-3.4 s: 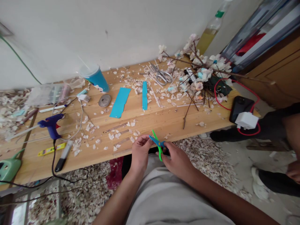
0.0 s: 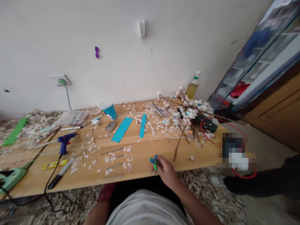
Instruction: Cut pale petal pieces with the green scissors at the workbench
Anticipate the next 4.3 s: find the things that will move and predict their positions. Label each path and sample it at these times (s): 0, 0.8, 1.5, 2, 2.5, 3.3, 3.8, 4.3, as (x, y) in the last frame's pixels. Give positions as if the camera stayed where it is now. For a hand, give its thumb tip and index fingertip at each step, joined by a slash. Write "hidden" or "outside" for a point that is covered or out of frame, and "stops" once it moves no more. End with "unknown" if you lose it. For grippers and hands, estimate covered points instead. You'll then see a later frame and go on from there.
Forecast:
green and blue scissors: (155, 162) (146, 171) (130, 148) (125, 152) (123, 162) (128, 155) (123, 151) (119, 150)
left hand: (114, 210)/(112, 213) (144, 126)/(141, 125) (138, 149)/(140, 144) (127, 146)/(128, 143) (125, 156)/(127, 154) (133, 146)/(133, 144) (128, 142)/(128, 145) (122, 142)/(125, 143)
right hand: (157, 164)/(152, 159) (153, 177)/(149, 168) (142, 158)/(136, 151) (143, 120)/(142, 121) unknown

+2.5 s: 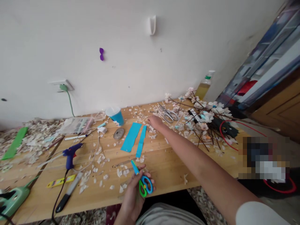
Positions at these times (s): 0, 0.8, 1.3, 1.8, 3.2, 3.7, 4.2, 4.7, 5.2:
green and blue scissors: (141, 178) (145, 168) (139, 163) (135, 163) (130, 179) (139, 174) (145, 181) (163, 169) (163, 161)
pale petal piece: hidden hidden hidden hidden (139, 176) (147, 165) (151, 172) (133, 159) (143, 159)
left hand: (143, 171)/(143, 166) (150, 158)/(148, 154) (144, 153)/(142, 155) (138, 153)/(139, 153) (138, 173)/(139, 165) (145, 166)/(142, 159) (152, 174)/(145, 162) (131, 158)/(129, 156) (143, 160)/(141, 157)

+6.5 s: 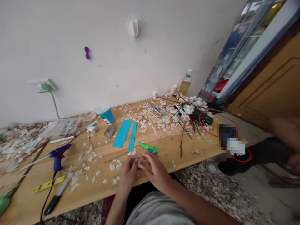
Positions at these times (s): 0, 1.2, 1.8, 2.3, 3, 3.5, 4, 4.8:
pale petal piece: (138, 162) (131, 167) (137, 167) (133, 163) (126, 161) (131, 154) (127, 173) (132, 148)
left hand: (140, 159)/(139, 160) (130, 162)/(130, 162) (136, 161)/(136, 163) (132, 159)/(131, 160) (126, 157)/(126, 158) (128, 151)/(129, 153) (125, 169)/(125, 169) (132, 144)/(130, 142)
right hand: (143, 165)/(141, 156) (194, 138)/(195, 132) (161, 136)/(162, 129) (148, 130)/(150, 124) (145, 127)/(142, 122) unknown

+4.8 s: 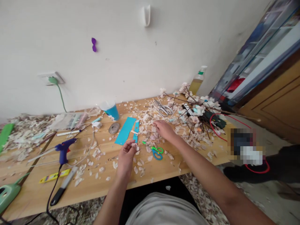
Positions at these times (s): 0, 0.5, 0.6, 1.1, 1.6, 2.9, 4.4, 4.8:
green and blue scissors: (154, 150) (154, 150) (154, 150) (155, 148) (162, 136) (150, 156) (145, 157) (145, 155)
pale petal piece: (136, 147) (135, 144) (136, 144) (135, 143) (147, 152) (137, 145) (140, 148) (136, 147)
left hand: (137, 143)/(134, 141) (135, 141)/(135, 139) (135, 141)/(134, 139) (134, 139)/(134, 138) (147, 149)/(147, 150) (135, 143)/(133, 141) (140, 146)/(140, 147) (139, 146)/(139, 146)
right hand: (157, 128)/(152, 126) (161, 129)/(159, 126) (161, 142)/(161, 140) (163, 153)/(162, 152) (162, 144)/(162, 144) (145, 166)/(146, 162) (149, 165)/(147, 159) (149, 164)/(146, 159)

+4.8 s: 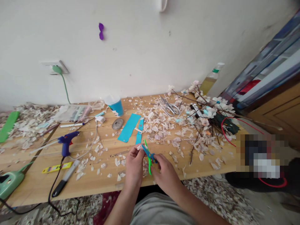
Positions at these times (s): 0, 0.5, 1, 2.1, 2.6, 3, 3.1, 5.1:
green and blue scissors: (150, 156) (150, 156) (152, 154) (154, 155) (155, 157) (158, 159) (157, 158) (225, 222)
pale petal piece: (141, 147) (141, 146) (144, 147) (146, 153) (147, 153) (148, 155) (149, 155) (123, 167)
left hand: (144, 147)/(144, 146) (143, 146)/(143, 146) (145, 145)/(146, 148) (150, 151)/(149, 152) (151, 153)/(149, 155) (154, 156)/(152, 155) (153, 155)/(151, 155) (123, 165)/(121, 167)
right hand: (152, 166)/(150, 160) (152, 164)/(150, 160) (155, 163)/(153, 158) (160, 164)/(158, 157) (162, 164)/(159, 158) (166, 167)/(162, 163) (166, 167)/(162, 163) outside

